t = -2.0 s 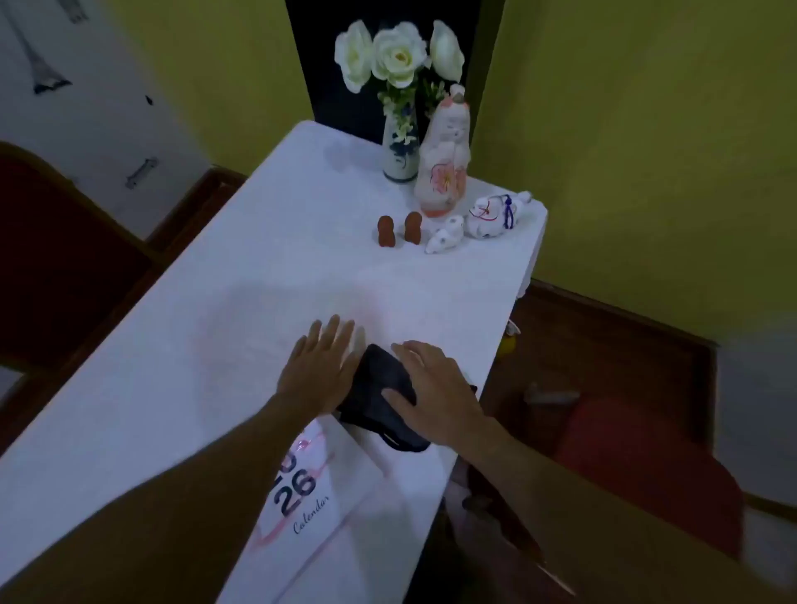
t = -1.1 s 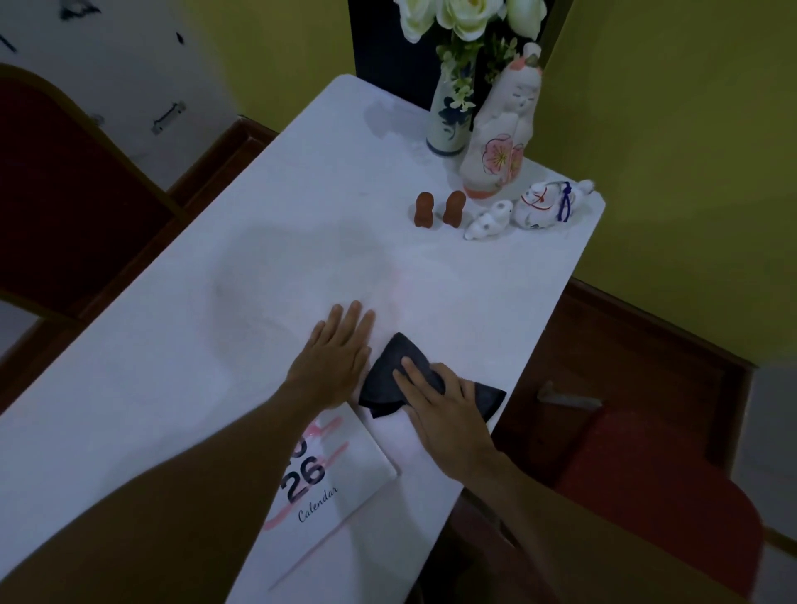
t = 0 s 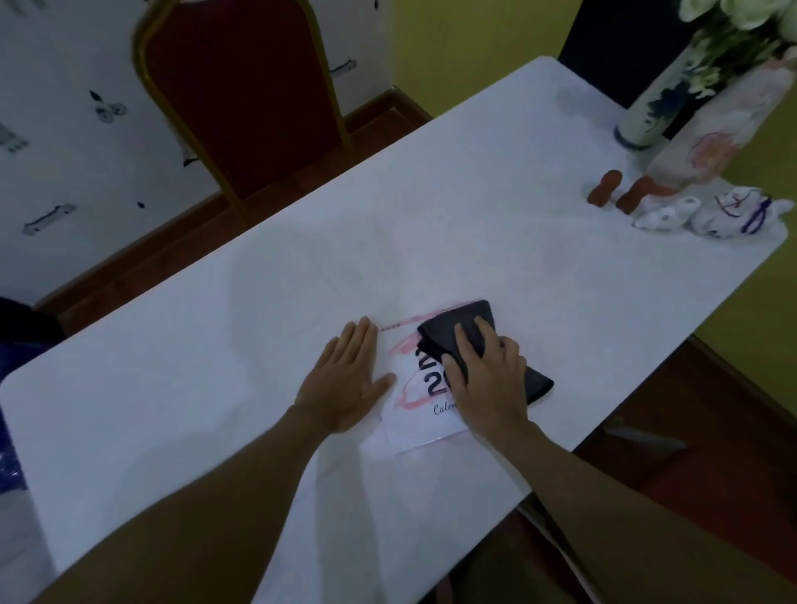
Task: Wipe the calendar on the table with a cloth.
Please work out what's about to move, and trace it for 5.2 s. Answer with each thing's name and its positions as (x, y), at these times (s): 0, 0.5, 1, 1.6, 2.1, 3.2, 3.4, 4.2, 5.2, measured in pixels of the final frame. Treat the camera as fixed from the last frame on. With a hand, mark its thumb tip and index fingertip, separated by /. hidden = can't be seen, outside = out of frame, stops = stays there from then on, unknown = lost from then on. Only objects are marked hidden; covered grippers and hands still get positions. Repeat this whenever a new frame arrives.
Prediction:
dark gray cloth: (479, 349) (479, 345) (458, 346) (450, 348) (426, 363) (467, 366) (475, 363) (425, 360) (445, 392)
left hand: (394, 373)/(370, 323) (401, 422)/(369, 327) (402, 421)/(366, 324) (390, 420)/(354, 322) (389, 422)/(363, 323) (388, 425)/(363, 323) (388, 426)/(364, 324) (388, 425)/(355, 321) (362, 361)/(355, 322)
right hand: (451, 358)/(463, 331) (456, 342)/(463, 320) (432, 345)/(438, 321) (436, 367)/(420, 336) (409, 385)/(391, 357) (444, 380)/(432, 347) (462, 379)/(447, 345) (406, 378)/(388, 348) (432, 408)/(408, 388)

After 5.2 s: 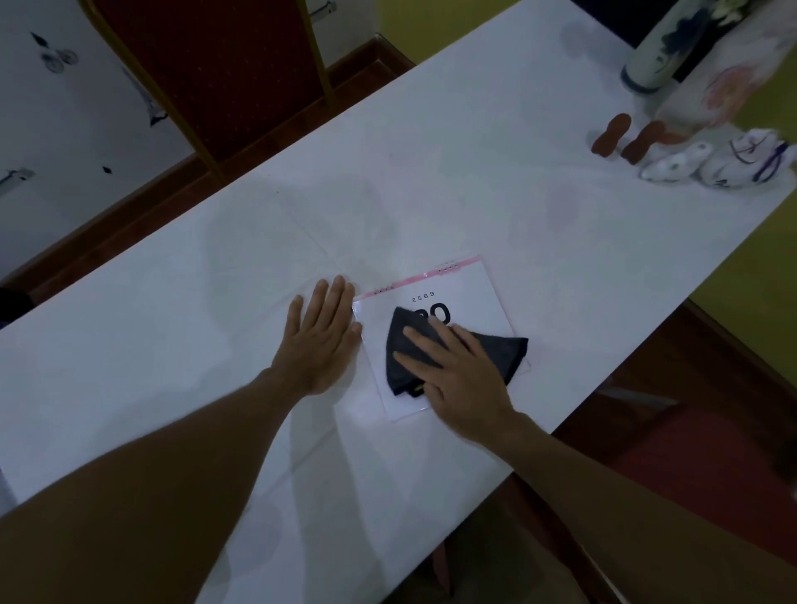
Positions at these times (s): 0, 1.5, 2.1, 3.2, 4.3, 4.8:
dark gray cloth: (443, 355) (430, 338) (435, 370) (427, 315) (433, 372) (435, 358)
right hand: (430, 373)/(403, 352) (408, 354)/(391, 324) (425, 392)/(394, 368) (408, 332)/(381, 314) (421, 397)/(390, 368) (418, 379)/(394, 349)

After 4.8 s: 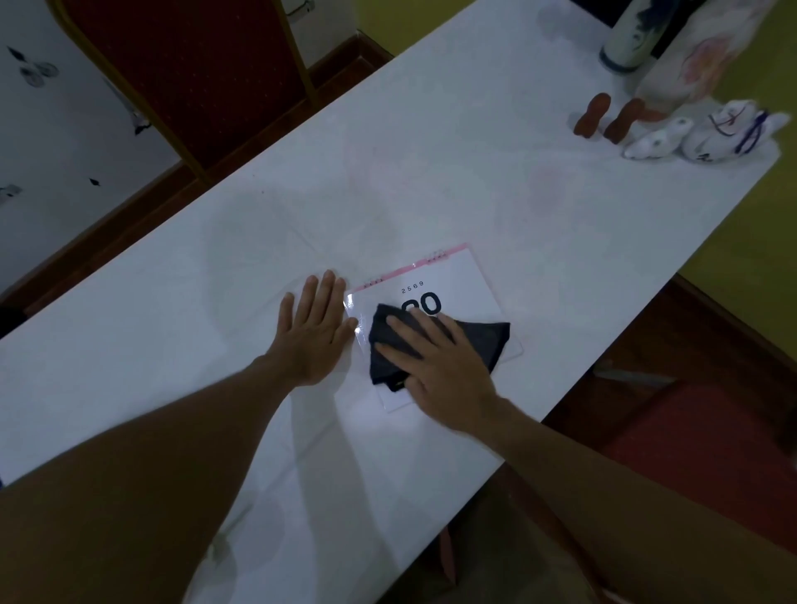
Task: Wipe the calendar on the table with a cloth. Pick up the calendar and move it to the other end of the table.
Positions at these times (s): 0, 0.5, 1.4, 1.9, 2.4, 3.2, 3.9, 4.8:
dark gray cloth: (428, 347) (429, 333) (423, 351) (423, 360) (454, 316) (531, 264) (564, 247) (571, 252)
left hand: (350, 318)/(337, 279) (349, 319)/(336, 279) (349, 319)/(336, 280) (349, 319)/(336, 280) (357, 311)/(344, 273) (482, 237)/(493, 229) (522, 227)/(525, 195) (411, 326)/(377, 282)
right hand: (413, 369)/(387, 341) (412, 352)/(389, 323) (409, 371)/(380, 348) (411, 382)/(380, 359) (464, 314)/(471, 288) (548, 259)/(551, 246) (567, 246)/(576, 225) (483, 314)/(501, 295)

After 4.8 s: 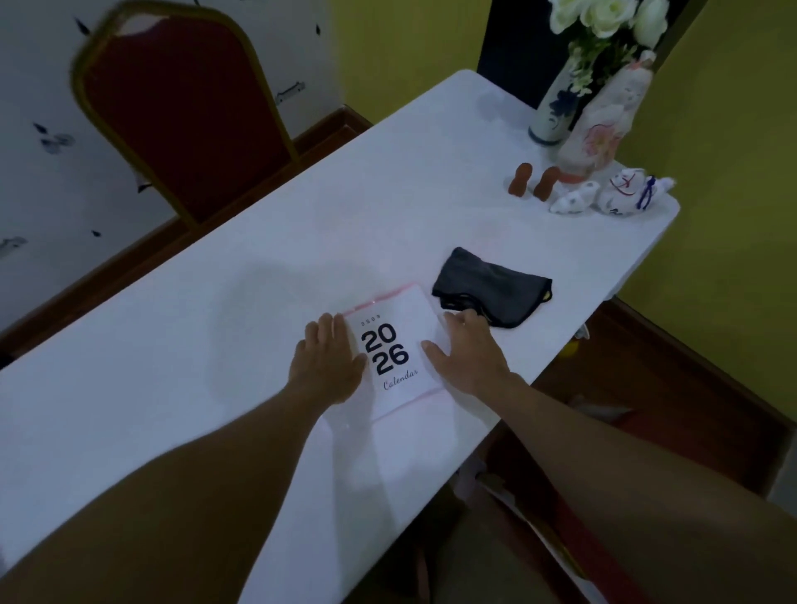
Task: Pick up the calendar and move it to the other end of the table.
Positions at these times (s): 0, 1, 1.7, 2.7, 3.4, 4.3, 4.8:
white 2026 desk calendar: (387, 351) (377, 290) (383, 321) (383, 326) (397, 237) (473, 113) (485, 129)
left hand: (366, 354)/(338, 317) (322, 303)/(296, 272) (325, 339)/(309, 310) (329, 351)/(307, 301) (341, 270)/(330, 208) (435, 130)/(424, 82) unknown
right hand: (428, 343)/(445, 327) (423, 311)/(442, 299) (422, 333)/(438, 314) (424, 340)/(440, 308) (448, 257)/(456, 239) (520, 125)/(528, 119) (536, 135)/(540, 134)

